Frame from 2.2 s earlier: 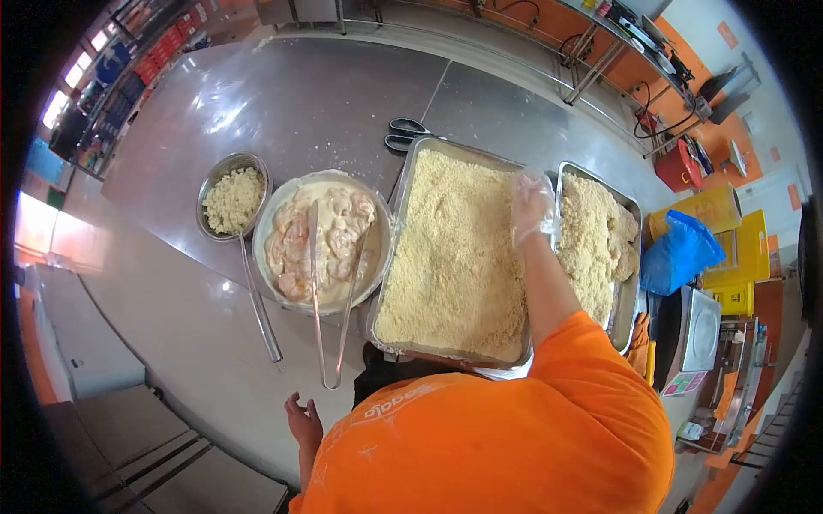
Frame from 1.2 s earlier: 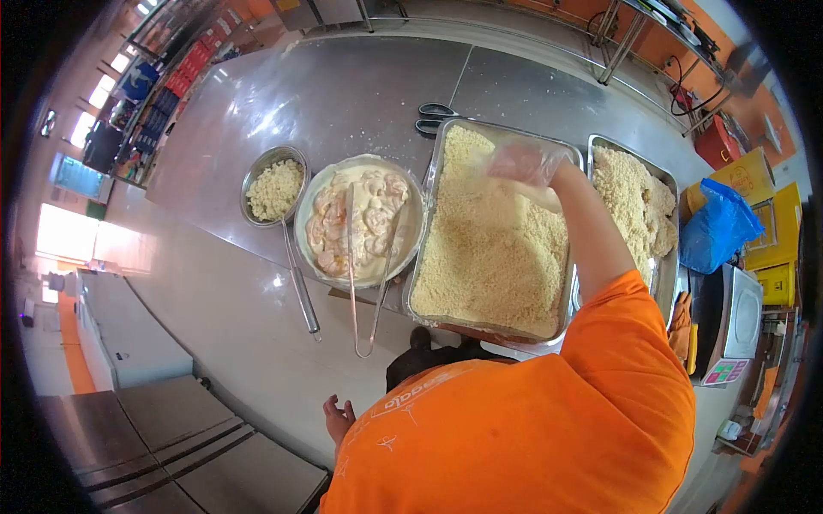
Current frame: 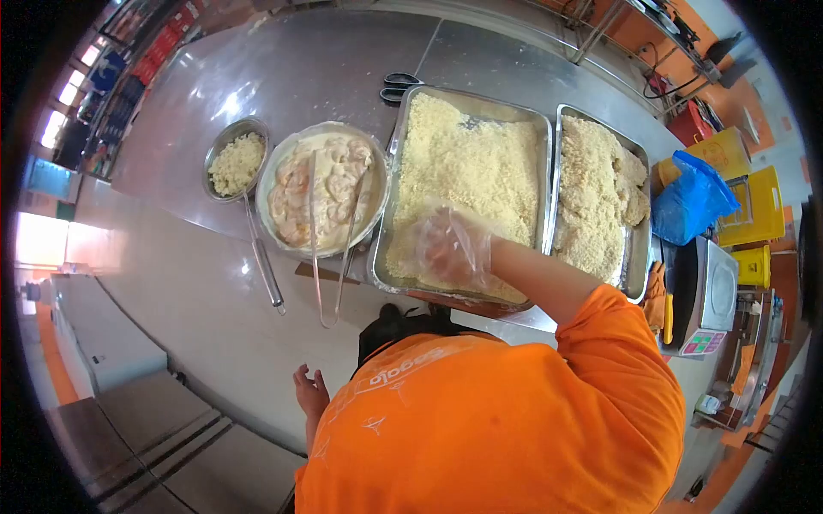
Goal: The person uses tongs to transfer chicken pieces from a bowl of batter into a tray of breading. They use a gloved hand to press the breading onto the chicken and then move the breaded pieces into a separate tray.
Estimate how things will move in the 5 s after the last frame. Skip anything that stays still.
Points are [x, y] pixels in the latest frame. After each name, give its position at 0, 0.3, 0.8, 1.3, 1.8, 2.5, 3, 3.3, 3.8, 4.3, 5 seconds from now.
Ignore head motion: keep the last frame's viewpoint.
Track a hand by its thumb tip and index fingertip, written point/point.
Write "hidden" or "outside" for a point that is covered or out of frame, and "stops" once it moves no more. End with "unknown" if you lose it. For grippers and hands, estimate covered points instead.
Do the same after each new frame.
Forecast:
right hand: [430, 212]/[412, 226] [475, 246]/[463, 235] [470, 189]/[477, 157] [461, 189]/[474, 153] [472, 189]/[487, 157] [433, 132]/[429, 108] [447, 114]/[437, 103] [425, 130]/[422, 110] [409, 146]/[413, 138] [496, 157]/[464, 164] [503, 172]/[495, 151]

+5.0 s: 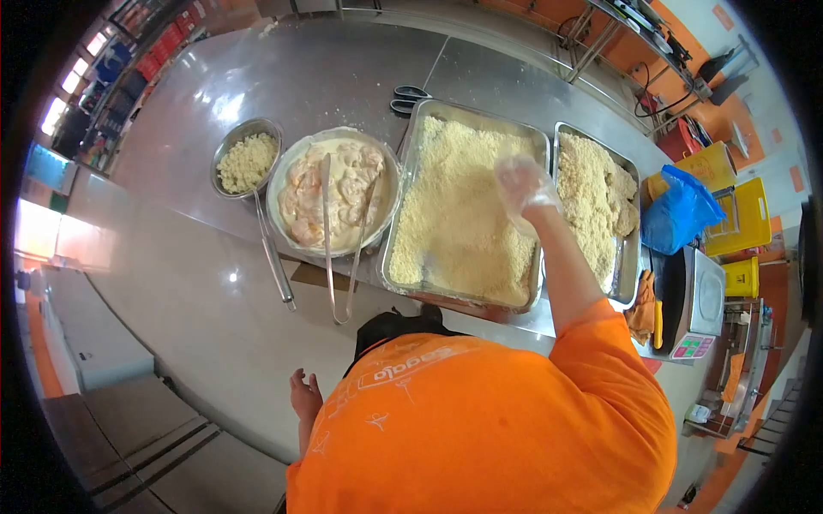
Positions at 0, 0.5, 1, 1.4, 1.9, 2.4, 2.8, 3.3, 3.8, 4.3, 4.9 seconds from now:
left hand: [311, 376]/[299, 370] [314, 370]/[304, 363] [317, 362]/[305, 355] [313, 365]/[302, 361] [316, 361]/[304, 357] [329, 369]/[319, 365] [330, 376]/[318, 373] [322, 369]/[310, 366] [320, 374]/[309, 371] [319, 376]/[308, 372] [320, 371]/[308, 366]
right hand: [505, 184]/[497, 164] [483, 214]/[483, 183] [464, 200]/[472, 167] [430, 207]/[426, 168] [428, 150]/[437, 119] [432, 162]/[431, 140] [425, 139]/[430, 124] [410, 177]/[425, 178] [437, 170]/[417, 190] [446, 155]/[442, 142] [450, 138]/[451, 120]

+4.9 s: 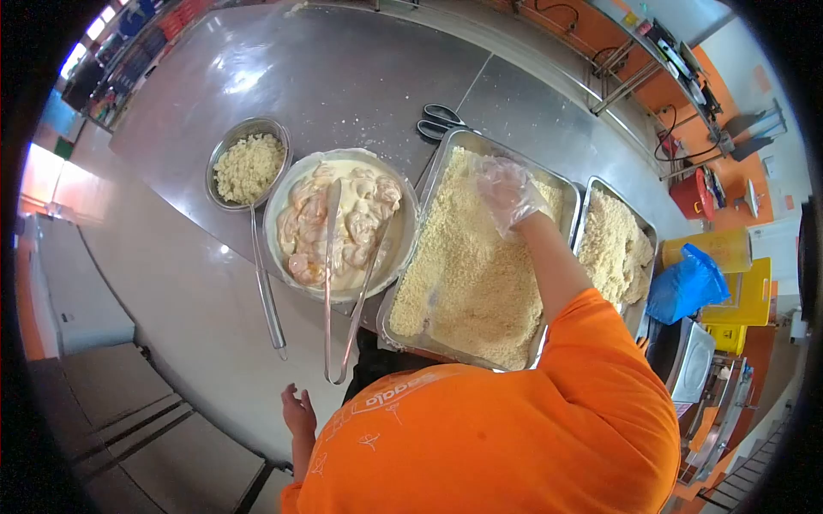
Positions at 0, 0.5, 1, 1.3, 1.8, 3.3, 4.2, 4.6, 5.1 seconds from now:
right hand: [480, 185]/[484, 160] [472, 170]/[467, 158] [473, 178]/[457, 160] [452, 189]/[461, 183] [479, 177]/[481, 171] [513, 246]/[518, 225] [476, 257]/[488, 226] [460, 263]/[468, 225] [455, 307]/[460, 267]

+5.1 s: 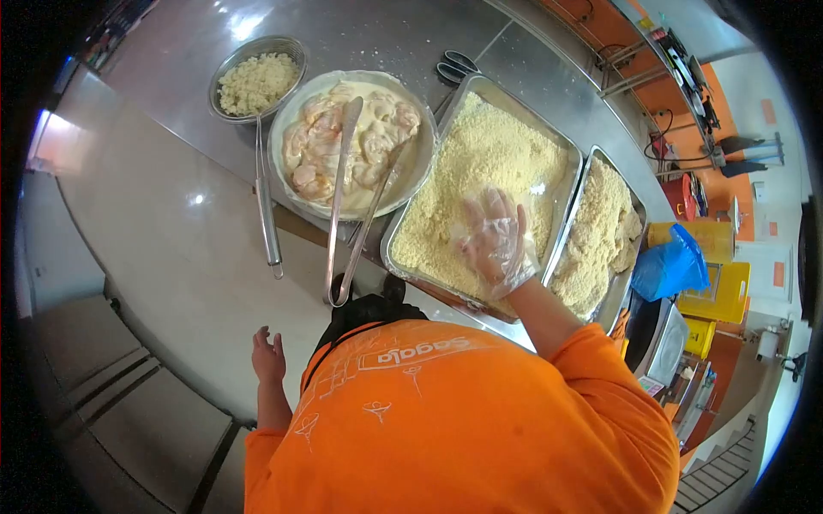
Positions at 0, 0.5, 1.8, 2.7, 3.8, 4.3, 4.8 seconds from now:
left hand: [276, 335]/[266, 328] [273, 329]/[263, 322] [271, 320]/[260, 312] [263, 327]/[251, 318] [266, 333]/[254, 325] [263, 344]/[249, 338] [268, 333]/[255, 326]
right hand: [462, 241]/[471, 200] [476, 194]/[489, 163] [492, 202]/[513, 166] [495, 188]/[499, 202] [483, 198]/[498, 169] [503, 200]/[516, 173] [463, 178]/[478, 151]

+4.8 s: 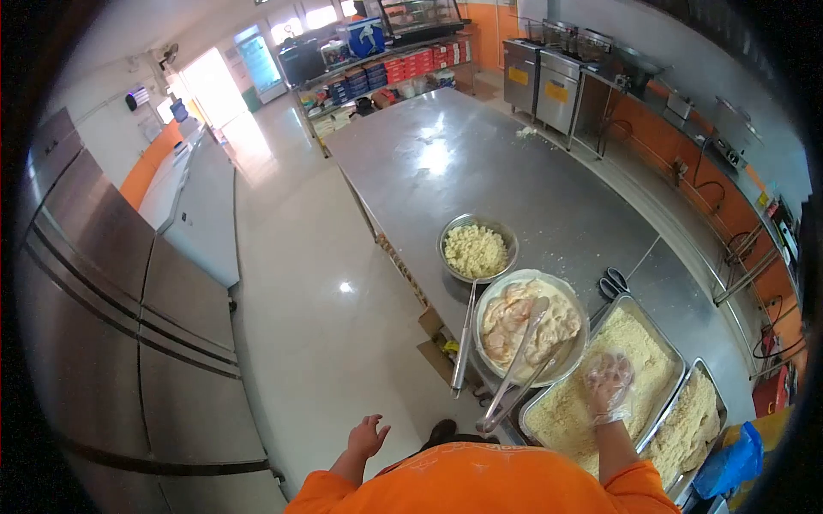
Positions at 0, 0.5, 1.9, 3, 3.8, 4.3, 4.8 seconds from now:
breaded chicken piece: hidden hidden hidden hidden [604, 432] [622, 411] [596, 395]
right hand: [593, 375]/[610, 357] [580, 405]/[592, 378] [587, 395]/[603, 374] [609, 420]/[615, 431] [603, 430]/[613, 415] [641, 411]/[649, 396] [606, 443]/[615, 431]

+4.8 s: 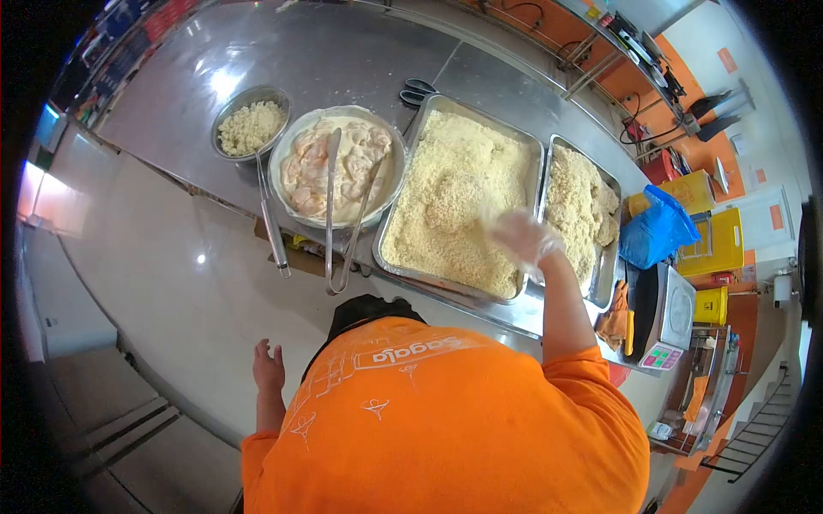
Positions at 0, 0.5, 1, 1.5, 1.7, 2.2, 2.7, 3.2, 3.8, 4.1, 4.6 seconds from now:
left hand: [277, 348]/[267, 341] [279, 344]/[268, 335] [283, 349]/[273, 340] [281, 350]/[269, 342] [288, 347]/[277, 339] [283, 346]/[271, 340] [287, 346]/[277, 341] [289, 347]/[278, 341] [283, 362]/[274, 356] [284, 349]/[273, 341] [287, 353]/[275, 347]
right hand: [494, 244]/[497, 229] [436, 246]/[441, 222] [482, 170]/[478, 156] [437, 159]/[437, 146] [433, 176]/[429, 152] [413, 182]/[415, 163] [460, 200]/[457, 168] [472, 230]/[475, 204] [480, 284]/[471, 274] [458, 236]/[457, 236] [434, 188]/[431, 177]

